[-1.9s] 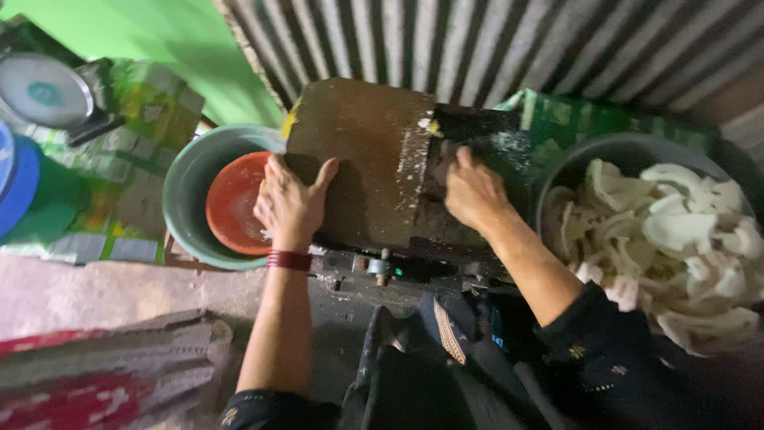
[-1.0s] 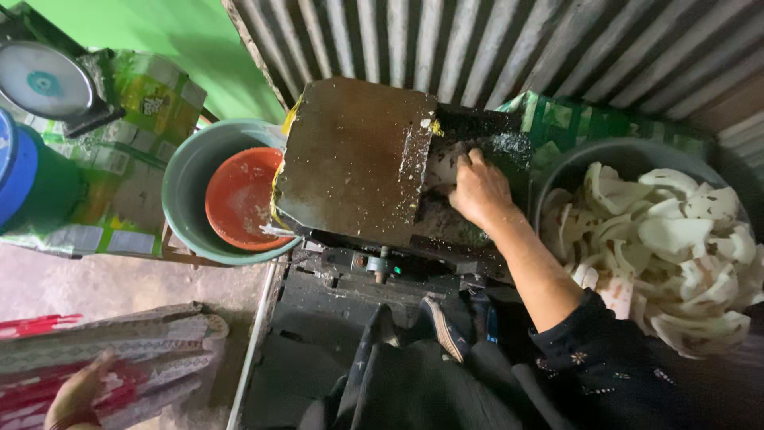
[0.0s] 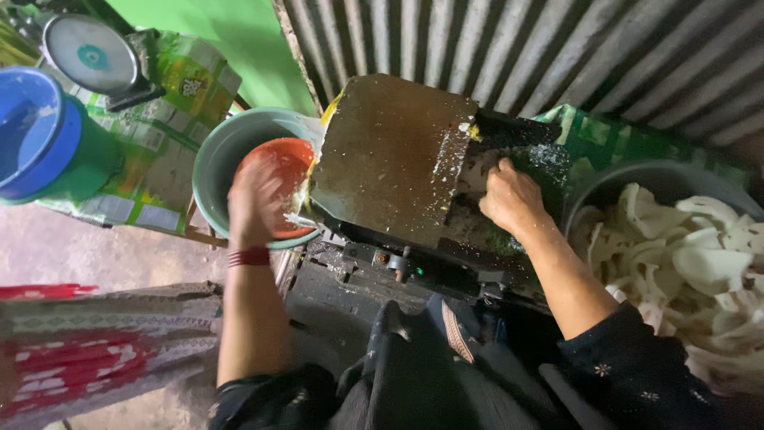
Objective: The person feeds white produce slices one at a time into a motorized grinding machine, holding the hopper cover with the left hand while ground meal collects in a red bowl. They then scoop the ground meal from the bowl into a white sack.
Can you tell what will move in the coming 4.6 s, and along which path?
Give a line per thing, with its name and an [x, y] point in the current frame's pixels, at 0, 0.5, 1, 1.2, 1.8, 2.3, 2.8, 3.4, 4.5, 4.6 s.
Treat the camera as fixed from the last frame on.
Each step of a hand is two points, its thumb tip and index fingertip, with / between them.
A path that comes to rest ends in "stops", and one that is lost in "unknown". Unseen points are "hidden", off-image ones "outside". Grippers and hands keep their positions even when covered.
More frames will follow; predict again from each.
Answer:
left hand: [256, 165]/[265, 156] [193, 288]/[160, 301] [362, 142]/[314, 109] [389, 158]/[321, 110] [374, 169]/[319, 131] [375, 171]/[325, 138] [377, 170]/[327, 139] stops
right hand: [493, 198]/[496, 183] [491, 193]/[493, 177] [491, 203]/[496, 189] [491, 197]/[492, 193] [499, 207]/[500, 201] [491, 203]/[494, 197] [485, 205]/[485, 206] [491, 220]/[499, 215] [493, 210]/[492, 209] [490, 211]/[490, 211]

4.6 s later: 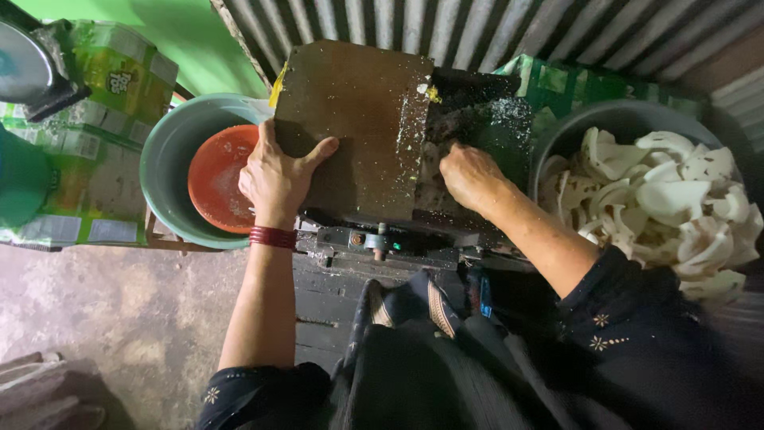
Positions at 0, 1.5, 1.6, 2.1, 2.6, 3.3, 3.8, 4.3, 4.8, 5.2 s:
white produce slice: hidden hidden hidden hidden [638, 201] [459, 150] [455, 155] [452, 160] [448, 165] [433, 164]
left hand: [335, 143]/[279, 121] [337, 147]/[283, 127] [338, 147]/[286, 125] [335, 151]/[277, 129] [330, 156]/[274, 139] [333, 144]/[275, 125] stops
right hand: [457, 172]/[458, 171] [455, 181]/[450, 182] [453, 180]/[448, 181] [441, 184]/[441, 187] [622, 215]/[637, 177] [463, 152]/[454, 122] [463, 170]/[461, 162] [461, 171]/[462, 167] [466, 187]/[464, 160] [458, 191]/[457, 184]

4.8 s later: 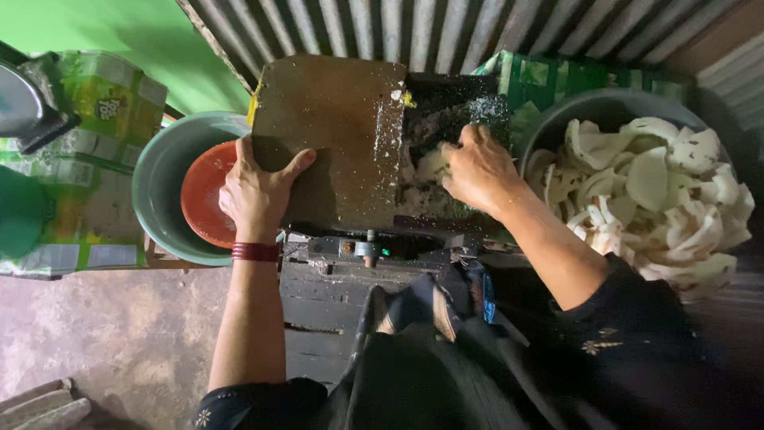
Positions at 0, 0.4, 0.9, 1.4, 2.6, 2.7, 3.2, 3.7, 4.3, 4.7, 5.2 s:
white produce slice: [432, 165] [416, 165] [417, 170] [418, 169] [416, 163] hidden hidden hidden hidden hidden hidden
right hand: [451, 185]/[447, 159] [443, 190]/[442, 183] [444, 193]/[445, 184] [446, 188]/[449, 178] [443, 175]/[445, 171] [447, 173]/[446, 168] [444, 175]/[446, 172] [434, 170]/[435, 171] [439, 172]/[440, 174] [431, 172]/[435, 174] [421, 171]/[426, 176]

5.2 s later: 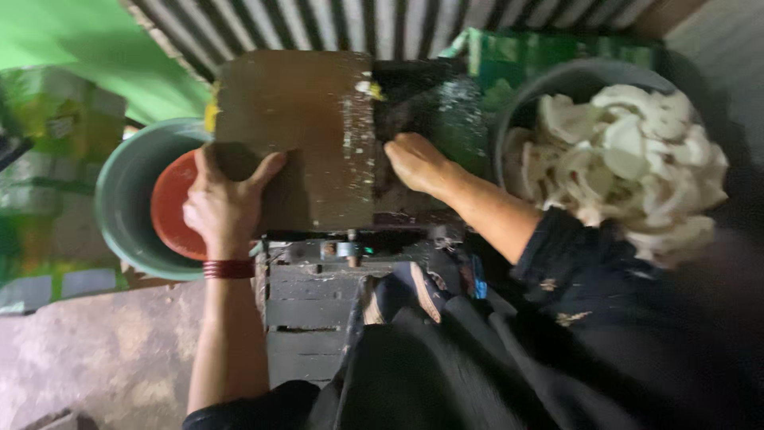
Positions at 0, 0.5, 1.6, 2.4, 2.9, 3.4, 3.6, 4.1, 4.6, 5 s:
white produce slice: hidden [574, 168] [393, 134] [391, 137] [393, 137] hidden hidden hidden hidden hidden
left hand: [281, 159]/[219, 148] [279, 164]/[217, 155] [281, 154]/[218, 143] [280, 153]/[219, 143] [280, 154]/[219, 142] [281, 153]/[221, 143] [280, 152]/[221, 142] [276, 152]/[215, 142] [279, 150]/[213, 140] [278, 140]/[222, 126]
right hand: [397, 159]/[403, 163] [568, 184]/[581, 159] [415, 138]/[408, 133] [413, 139]/[410, 136] [421, 132]/[419, 134] [410, 136]/[409, 136] [405, 137]/[406, 139] [409, 137]/[408, 138] [401, 138]/[406, 141] [425, 127]/[423, 115]

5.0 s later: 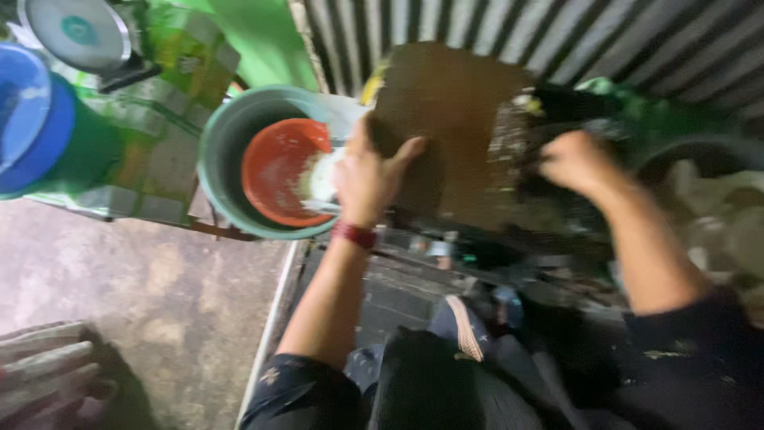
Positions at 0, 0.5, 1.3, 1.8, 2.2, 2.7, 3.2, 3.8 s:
red plastic bowl: [292, 172] [292, 172] [292, 172] [292, 172] [292, 172] [293, 200] [232, 141] [225, 154]
stacked blue plastic basins: [21, 117] [21, 117] outside outside outside [3, 106] stops
left hand: [419, 141]/[367, 113] [323, 198]/[291, 152] [20, 132]/[16, 139] outside [20, 175]/outside [265, 184]/[248, 159] [182, 102]/[192, 76] [188, 130]/[189, 103]
right hand: [540, 167]/[540, 156] [494, 217]/[509, 209] [345, 269]/[344, 256] [108, 145]/[107, 129] [175, 213]/[187, 210] [249, 270]/[263, 259] [327, 340]/[344, 337] [284, 194]/[291, 198]

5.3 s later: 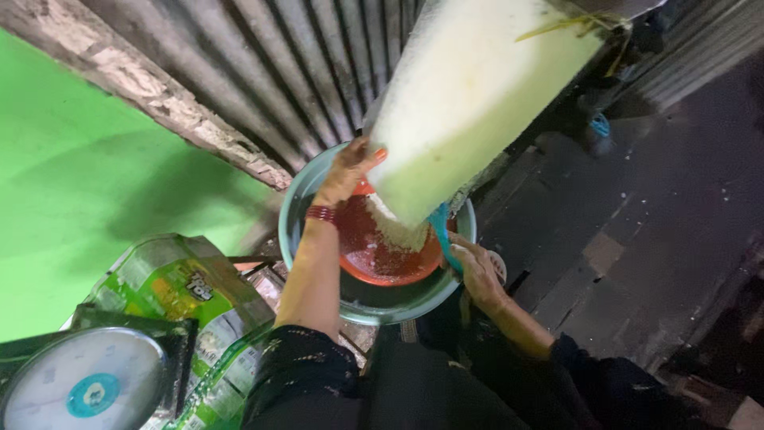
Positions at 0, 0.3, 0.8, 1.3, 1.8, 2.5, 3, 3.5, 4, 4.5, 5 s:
teal plastic scraper: [443, 234] [540, 136] [448, 226] [451, 230] [499, 172] [456, 169] [478, 71] [433, 140] hidden hidden hidden
left hand: [390, 148]/[384, 132] [374, 154]/[368, 151] [375, 155]/[372, 151] [386, 150]/[377, 153] [376, 157]/[370, 155] [377, 151]/[373, 155] [365, 167]/[363, 172] [361, 154]/[360, 161] [368, 155]/[366, 162] [373, 153]/[370, 164] [369, 164]/[373, 162]
right hand: [457, 245]/[444, 247] [564, 151]/[537, 148] [456, 242]/[454, 249] [468, 264]/[458, 258] [519, 185]/[499, 205] [478, 191]/[464, 178] [479, 134]/[473, 123] [435, 179]/[431, 177] [420, 180]/[414, 177] [421, 195]/[417, 190] [425, 151]/[423, 141]

